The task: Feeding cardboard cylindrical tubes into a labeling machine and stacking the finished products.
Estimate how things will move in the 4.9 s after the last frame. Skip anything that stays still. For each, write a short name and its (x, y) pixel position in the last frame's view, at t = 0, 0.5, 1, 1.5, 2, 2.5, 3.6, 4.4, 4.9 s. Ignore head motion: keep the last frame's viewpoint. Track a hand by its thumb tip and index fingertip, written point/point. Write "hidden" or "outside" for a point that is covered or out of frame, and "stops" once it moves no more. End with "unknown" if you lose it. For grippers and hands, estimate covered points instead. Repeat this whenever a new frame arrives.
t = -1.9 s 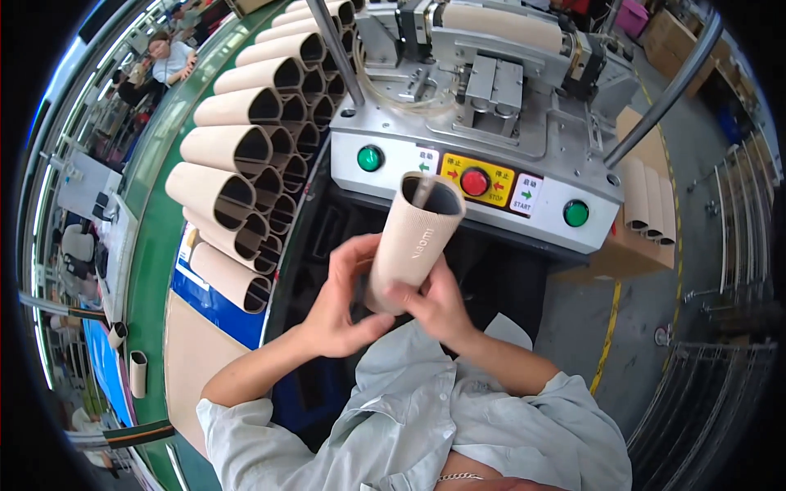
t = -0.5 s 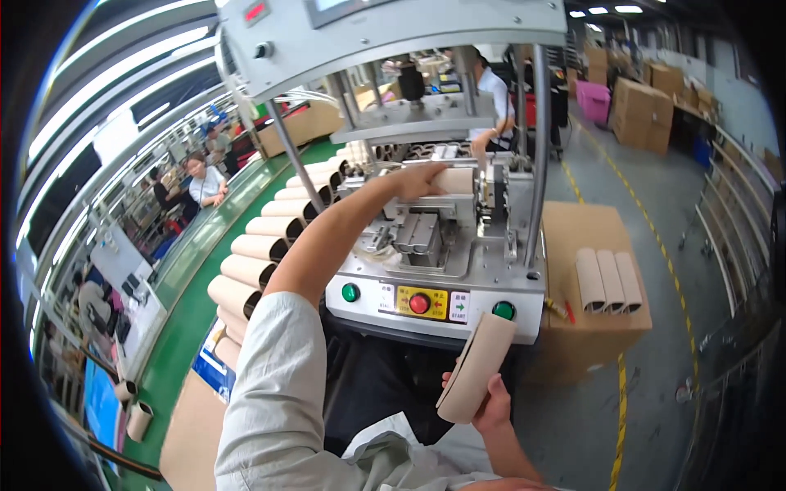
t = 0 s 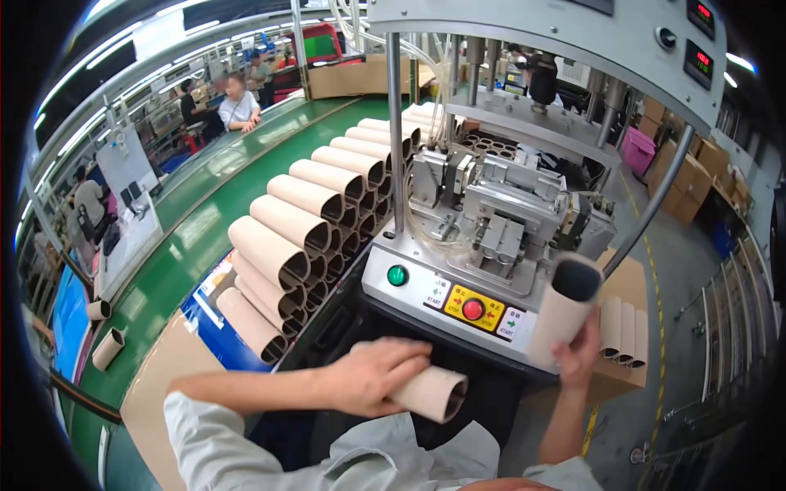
beige tube 1: (564, 313) (512, 189) (514, 175) (506, 178) (504, 179) (505, 179) hidden hidden hidden
beige tube 2: (411, 383) (376, 404) (375, 412) (373, 410) (374, 406) (379, 394) (402, 325) (403, 339) (275, 320)
left hand: (407, 401)/(428, 362) (373, 423)/(393, 396) (370, 429)/(391, 403) (370, 427)/(389, 402) (371, 422)/(390, 397) (375, 413)/(396, 382) (396, 340)/(410, 306) (400, 359)/(413, 320) (253, 332)/(274, 294)
right hand: (546, 347)/(574, 300) (537, 208)/(532, 171) (533, 186)/(533, 158) (530, 190)/(519, 163) (526, 195)/(520, 167) (516, 192)/(512, 172) (446, 333)/(444, 319) (441, 334)/(438, 324) (469, 338)/(439, 337)

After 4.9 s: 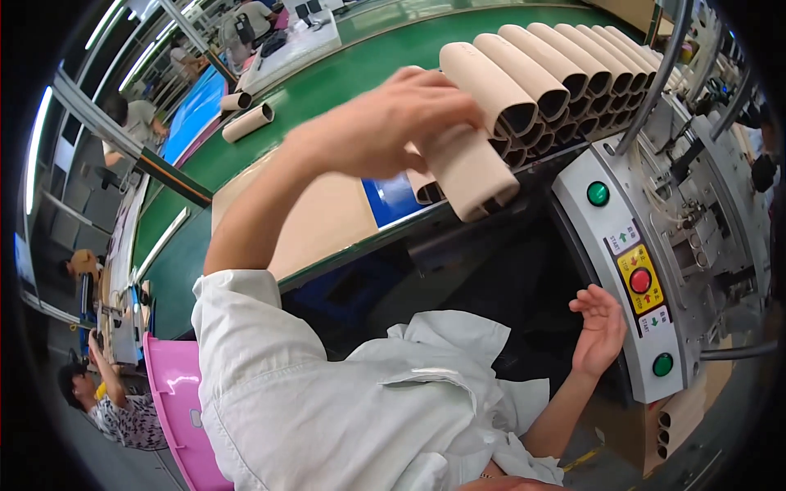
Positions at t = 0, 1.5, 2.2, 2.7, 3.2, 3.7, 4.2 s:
beige tube 1: hidden (726, 194) (726, 194) (726, 194) (726, 194) (733, 204) (530, 321)
beige tube 2: (461, 162) (422, 133) stops
beige tube 3: (248, 122) (275, 51) (552, 275) (556, 266) (612, 346) (623, 402) (726, 272)
left hand: (423, 163)/(479, 132) (271, 70)/(252, 48) (533, 294)/(549, 255) (541, 292)/(536, 252) (693, 212)/(694, 208) (719, 200)/(740, 186) (504, 330)/(553, 321)
right hand: (617, 307)/(594, 284) (579, 302)/(570, 287) (563, 296)/(567, 263) (561, 291)/(585, 267) (601, 373)/(620, 335) (613, 430)/(630, 383) (703, 298)/(744, 277)

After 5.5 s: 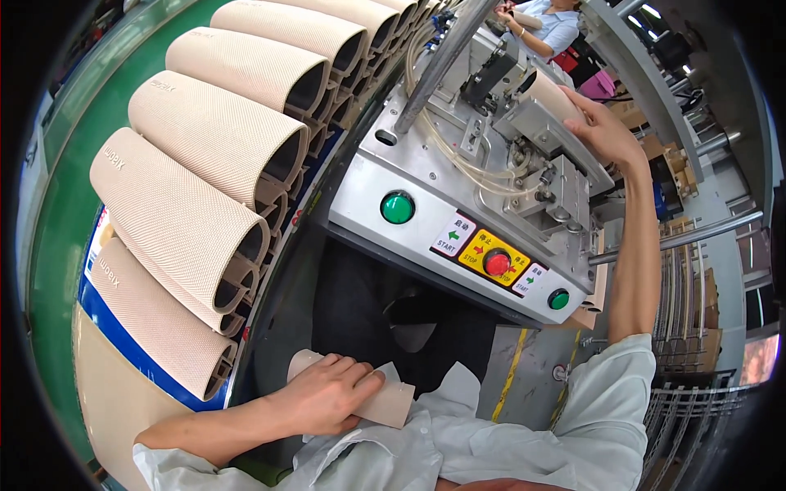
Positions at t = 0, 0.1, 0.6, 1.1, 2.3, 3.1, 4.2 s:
beige tube 1: (356, 389) (357, 389) (394, 327) (398, 269) (394, 304) (387, 314) (143, 307)
beige tube 3: (551, 101) (555, 102) (557, 104) (585, 129) stops
left hand: (354, 413)/(376, 381) (356, 412)/(380, 379) (378, 358)/(388, 308) (380, 296)/(402, 252) (378, 323)/(398, 285) (385, 335)/(411, 300) (122, 343)/(126, 276)
right hand: (571, 127)/(563, 90) (572, 129)/(564, 94) (587, 124)/(592, 97) (565, 290)/(581, 272) (443, 302)/(433, 288) (445, 306)/(441, 299) (478, 312)/(443, 309)

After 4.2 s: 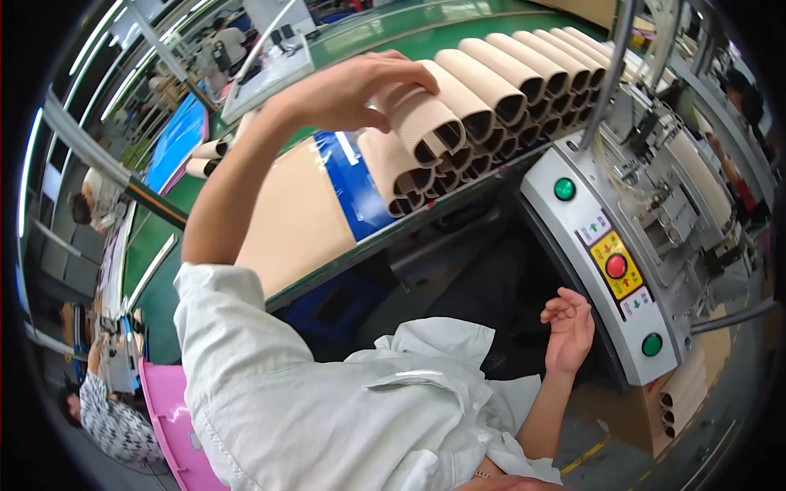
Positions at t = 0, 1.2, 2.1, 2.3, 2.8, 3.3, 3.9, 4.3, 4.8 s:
beige tube 3: (700, 178) (700, 178) (703, 190) (718, 195) (552, 317) (537, 335) (539, 326) (541, 319) (551, 254)
beige tube 4: (244, 126) (324, 42) (631, 402) (652, 407) (709, 178) (691, 165) (687, 167) (687, 162) (703, 184)
left hand: (385, 126)/(434, 93) (304, 67)/(301, 45) (689, 192)/(706, 183) (691, 186)/(715, 173) (533, 329)/(568, 303) (517, 355)/(555, 330) unknown
right hand: (586, 306)/(563, 290) (530, 306)/(525, 288) (620, 420)/(619, 368) (637, 430)/(638, 378) (716, 221)/(734, 184) (704, 202)/(709, 171) (702, 198)/(704, 174) (699, 196)/(701, 172) (705, 326)/(726, 307)

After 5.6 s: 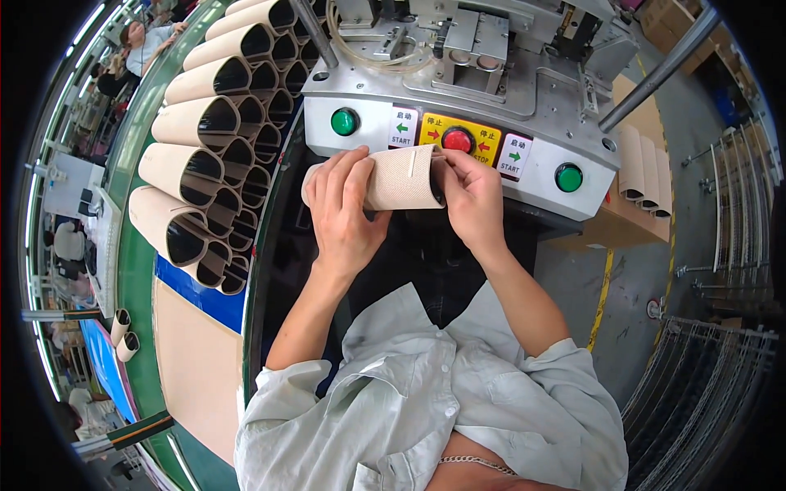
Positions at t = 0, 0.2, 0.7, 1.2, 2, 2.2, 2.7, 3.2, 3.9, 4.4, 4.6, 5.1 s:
beige tube 1: (166, 225) (166, 225) (166, 225) (166, 225) (166, 225) (166, 225) (170, 203) (220, 75) outside outside outside outside
beige tube 3: (381, 179) (380, 183) (392, 191) (380, 179) (173, 357) (206, 314) (220, 271) (244, 159) (270, 60) (297, 61) (282, 57) (282, 57)
beige tube 5: (128, 346) (128, 346) (128, 346) (128, 346) (128, 346) (128, 346) (128, 346) (128, 346) (128, 346) (128, 346) (128, 346) (123, 327)
beige tube 6: (119, 327) (119, 327) (119, 327) (119, 327) (119, 327) (119, 327) (119, 327) (119, 327) (119, 327) (119, 327) (119, 327) (119, 305)
stack of beige tubes: (227, 123) (227, 123) (227, 123) (227, 123) (227, 123) (227, 123) (217, 100) (274, 22) outside outside outside outside
left hand: (381, 198)/(375, 159) (380, 203)/(372, 162) (389, 217)/(380, 168) (395, 216)/(380, 167) (192, 358)/(145, 313) (213, 328)/(202, 293) (226, 277)/(214, 244) (240, 181)/(238, 141) (270, 81)/(275, 48) (279, 68)/(279, 39) (167, 149)/(155, 132) (127, 292)/(122, 314)
right hand: (432, 170)/(426, 156) (432, 174)/(425, 163) (438, 174)/(433, 164) (460, 166)/(449, 168) (415, 222)/(408, 225) (416, 230)/(411, 235) (418, 248)/(420, 249) (412, 244)/(414, 244) (404, 244)/(408, 240) (424, 237)/(425, 235) (427, 235)/(426, 232) (445, 237)/(445, 233)

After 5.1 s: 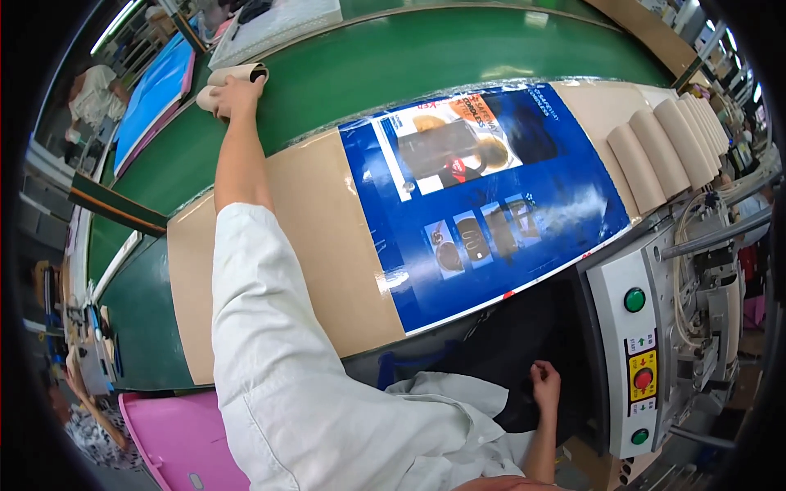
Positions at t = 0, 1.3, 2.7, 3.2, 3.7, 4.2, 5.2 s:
beige tube 4: (729, 319) (729, 319) (730, 314) (558, 391) (543, 372) (545, 372) (596, 332)
beige tube 5: (219, 98) (572, 270) (613, 452) (733, 356) (729, 296) (726, 293) (731, 333)
beige tube 6: (239, 76) (446, 166) stops
left hand: (257, 75)/(227, 83) (519, 309)/(541, 232) (722, 302)/(739, 297) (534, 389)/(576, 379) (522, 377)/(559, 361) (524, 377)/(559, 361) (566, 336)/(600, 315)
right hand: (533, 370)/(534, 365) (525, 386)/(531, 367) (597, 476)/(611, 428) (715, 378)/(745, 361) (724, 321)/(736, 294) (725, 321)/(738, 294) (702, 391)/(722, 377)

